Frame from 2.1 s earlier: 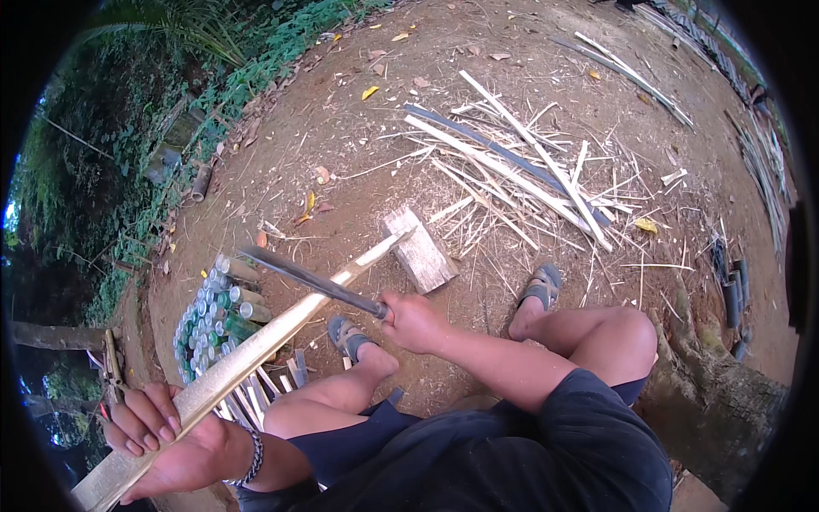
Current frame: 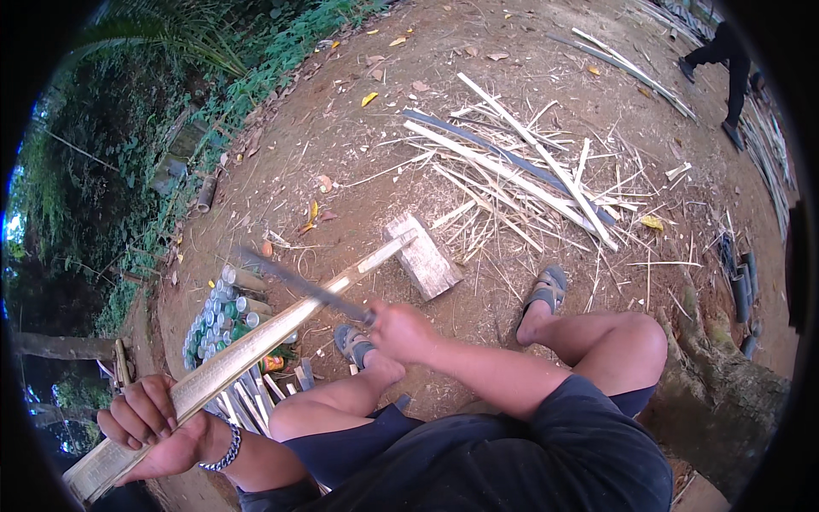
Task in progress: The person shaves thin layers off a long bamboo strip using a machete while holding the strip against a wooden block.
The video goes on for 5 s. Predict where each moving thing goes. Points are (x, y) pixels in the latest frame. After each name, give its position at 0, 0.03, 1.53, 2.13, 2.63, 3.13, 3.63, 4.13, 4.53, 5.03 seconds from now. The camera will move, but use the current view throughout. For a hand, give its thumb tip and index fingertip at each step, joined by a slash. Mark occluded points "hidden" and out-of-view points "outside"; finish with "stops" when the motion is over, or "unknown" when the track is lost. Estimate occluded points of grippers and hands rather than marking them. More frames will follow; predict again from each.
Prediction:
long bamboo strip: (275, 332) (277, 331) (286, 276) (275, 277) (227, 311) (214, 347) (271, 340) (284, 335) (293, 335) (303, 323)
machete with red-orange handle: (320, 293) (351, 276) (363, 253) (432, 244) (423, 271) (496, 248) (469, 215) (514, 203) stops
left hand: (114, 488)/(137, 443) (116, 489)/(137, 443) (63, 429)/(98, 388) (67, 419)/(98, 374) (100, 487)/(105, 450) outside/(126, 495) (123, 466)/(126, 446) (141, 446)/(147, 428) (149, 442)/(154, 426) (156, 427)/(162, 416)
right hand: (376, 328)/(378, 316) (385, 322)/(387, 311) (416, 279)/(416, 275) (442, 283)/(448, 284) (446, 307)/(452, 306) (488, 259)/(489, 266) (455, 226)/(449, 230) (488, 212)/(491, 213) stops

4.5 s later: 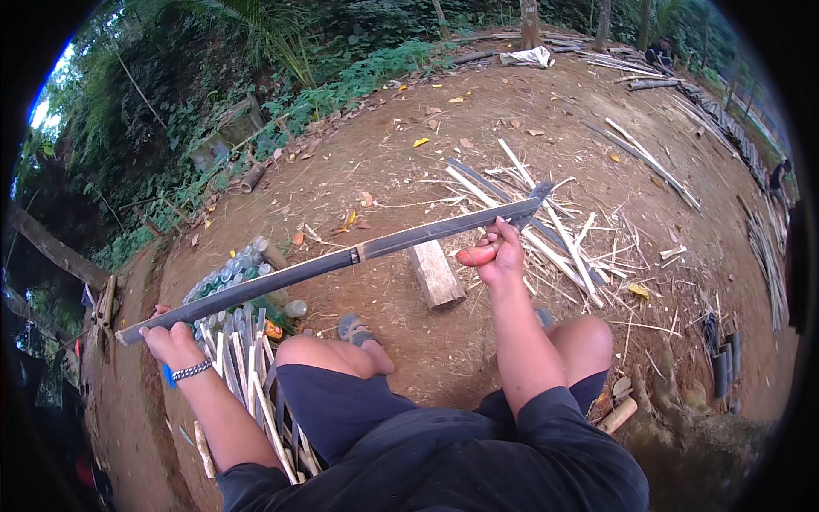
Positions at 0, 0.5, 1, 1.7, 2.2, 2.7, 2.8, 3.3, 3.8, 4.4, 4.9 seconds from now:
long bamboo strip: (339, 260) (347, 258) (361, 257) (375, 262) (402, 236) (409, 170) (366, 174) (250, 227) (282, 245) (308, 258) (328, 271)
machete with red-orange handle: (520, 221) (519, 218) (520, 216) (534, 199) (565, 188) (447, 106) (454, 109) (476, 224) (467, 251) (417, 267) (369, 270)
left hand: (139, 329)/(152, 319) (152, 322)/(161, 317) (188, 320)/(186, 318) (212, 315)/(209, 315) (271, 261)/(254, 258) (401, 207)/(404, 187) (376, 191)/(378, 177) (141, 217)/(175, 199) (137, 252)/(172, 229) (153, 291)/(197, 268) (164, 328)/(206, 308)
right hand: (500, 219)/(500, 222) (497, 216)/(500, 222) (502, 212)/(503, 217) (517, 207)/(513, 213) (532, 201)/(527, 196) (403, 189)/(431, 162) (414, 197)/(441, 171) (459, 274)/(472, 269) (464, 298)/(472, 292) (429, 314)/(436, 306) (406, 321)/(409, 310)

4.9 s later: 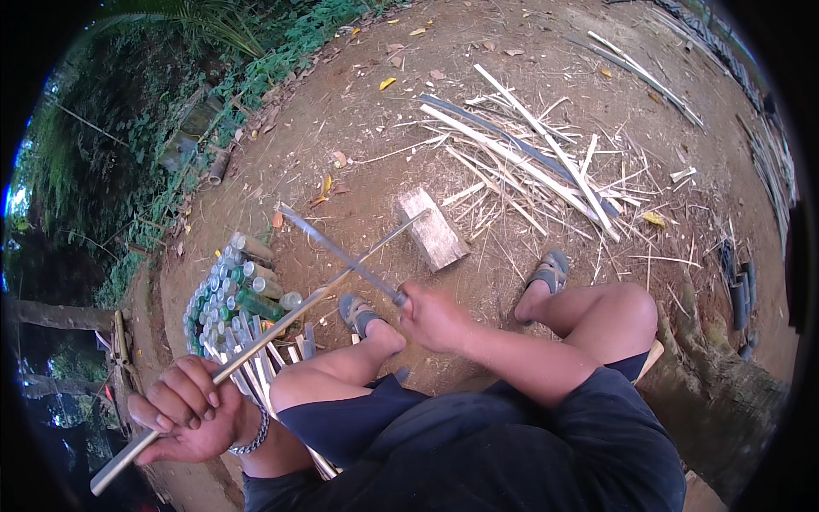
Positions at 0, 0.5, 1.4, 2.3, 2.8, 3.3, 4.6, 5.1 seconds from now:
long bamboo strip: (288, 320) (295, 306) (307, 294) (309, 254) (303, 248) (286, 270) stops
machete with red-orange handle: (352, 262) (382, 249) (422, 232) (445, 222) (450, 227) (386, 234) (411, 224) (433, 230)
left hand: (143, 467)/(168, 429) (132, 454)/(158, 418) (131, 450)/(158, 413) (63, 360)/(101, 338) (63, 337)/(93, 318) (97, 404)/(121, 359) (76, 379)/(107, 347) (79, 363)/(107, 336)
right hand: (408, 315)/(410, 300) (423, 296)/(426, 286) (447, 266)/(451, 261) (458, 251)/(460, 250) (466, 256)/(470, 254) (419, 277)/(422, 268) (438, 251)/(440, 249) (452, 255)/(456, 257)

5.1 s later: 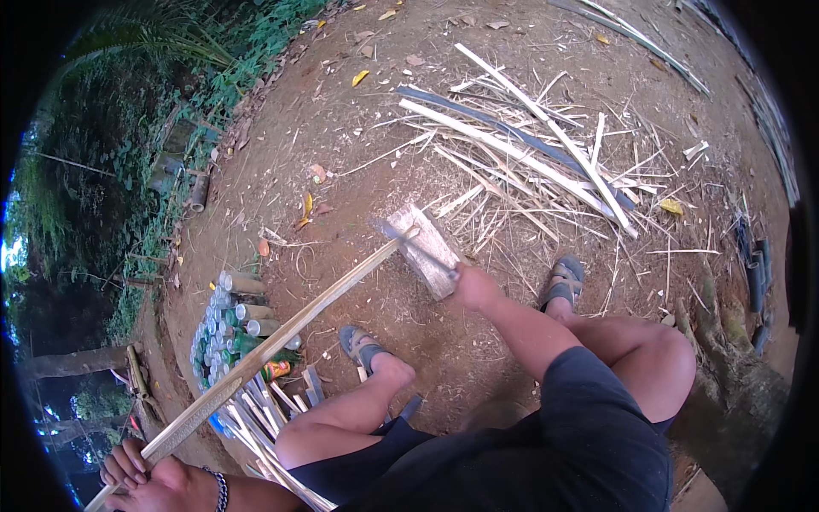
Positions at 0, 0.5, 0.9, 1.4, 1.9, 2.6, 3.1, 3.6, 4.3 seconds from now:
long bamboo strip: (266, 351) (262, 367) (248, 371) (212, 394) (224, 419) (244, 408) (239, 389) (242, 388) (261, 344)
machete with red-orange handle: (427, 255) (365, 274) (453, 237) (473, 246) (361, 283) (341, 300) (318, 315) (284, 342) (487, 255)
left hand: (108, 501)/(119, 480) (122, 511)/(133, 490) (128, 510)/(119, 471) (94, 487)/(94, 466) unknown
right hand: (452, 283)/(456, 283) (432, 297)/(432, 285) (468, 279)/(472, 279) (472, 288)/(476, 293) (409, 337)/(412, 324) (409, 333)/(413, 327) (399, 342)/(398, 331) (384, 354)/(382, 344) (496, 287)/(495, 279)

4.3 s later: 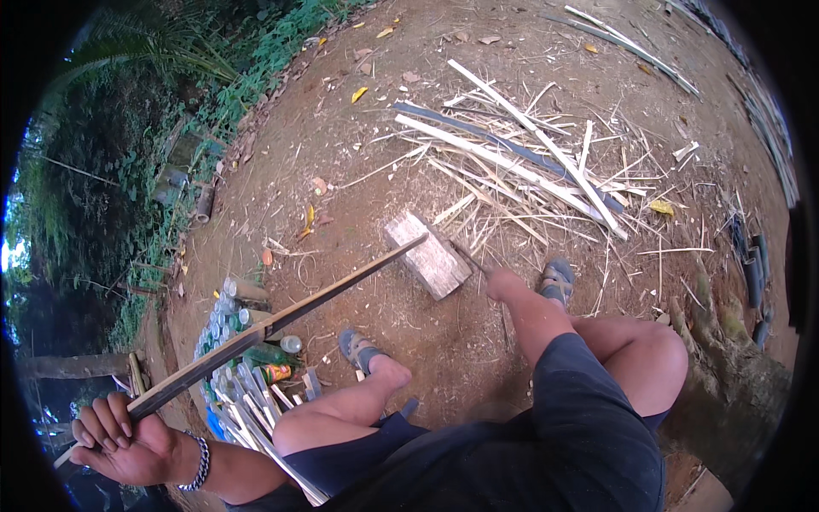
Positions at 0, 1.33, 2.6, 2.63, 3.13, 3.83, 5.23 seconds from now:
long bamboo strip: (260, 332) (266, 360) (287, 390) (286, 391) (289, 410) (284, 377) (278, 348)
machete with red-orange handle: (473, 261) (418, 272) (346, 318) (324, 333) (362, 314) (360, 306) (422, 262)
left hand: (76, 453)/(97, 446) (120, 507)/(136, 487) outside outside outside outside (96, 479)/(103, 466)
right hand: (482, 291)/(482, 284) (442, 306)/(445, 303) (408, 361)/(406, 348) (399, 372)/(396, 357) (416, 356)/(418, 346) (429, 329)/(429, 325) (453, 298)/(454, 292)

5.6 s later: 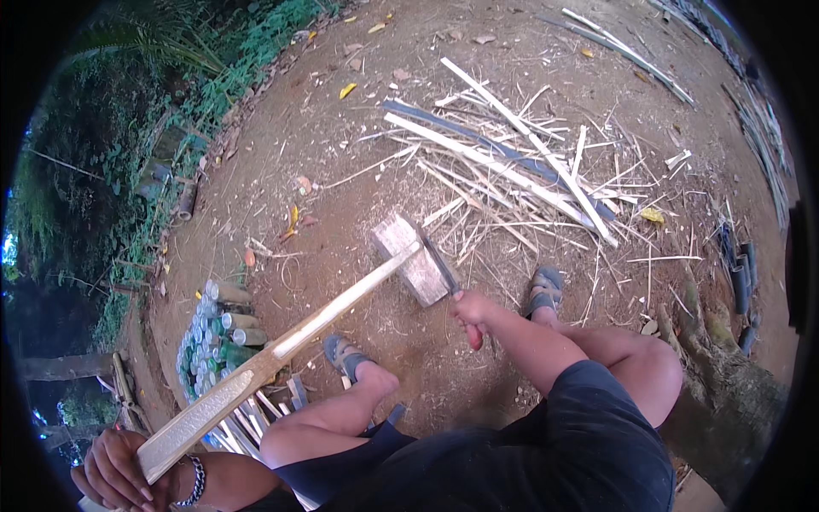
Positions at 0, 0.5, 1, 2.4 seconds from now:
long bamboo strip: (265, 365) (247, 390) (262, 438) (292, 431)
machete with red-orange handle: (442, 265) (411, 281) (336, 324) (346, 304)
right hand: (455, 309)/(459, 312) (434, 323)/(439, 316) (395, 372)/(397, 359) (403, 359)/(404, 346)

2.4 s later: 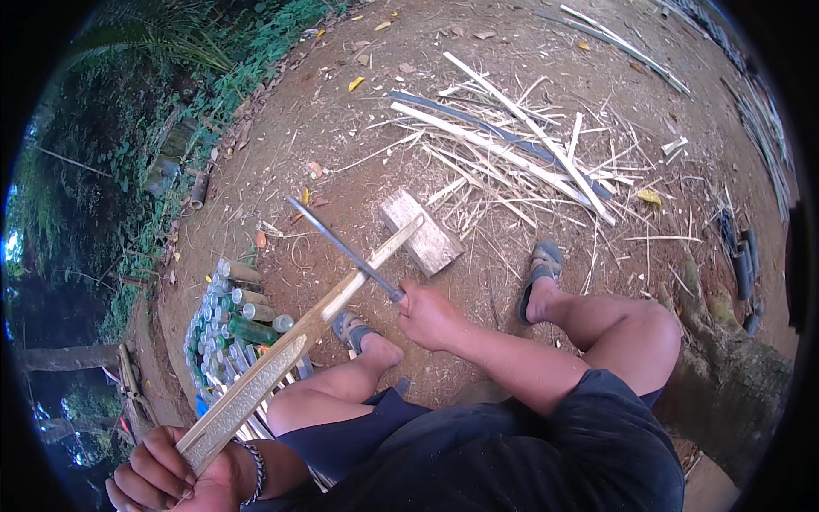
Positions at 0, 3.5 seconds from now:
machete with red-orange handle: (353, 257) (369, 243)
right hand: (406, 310)/(407, 299) (417, 279)/(416, 273)

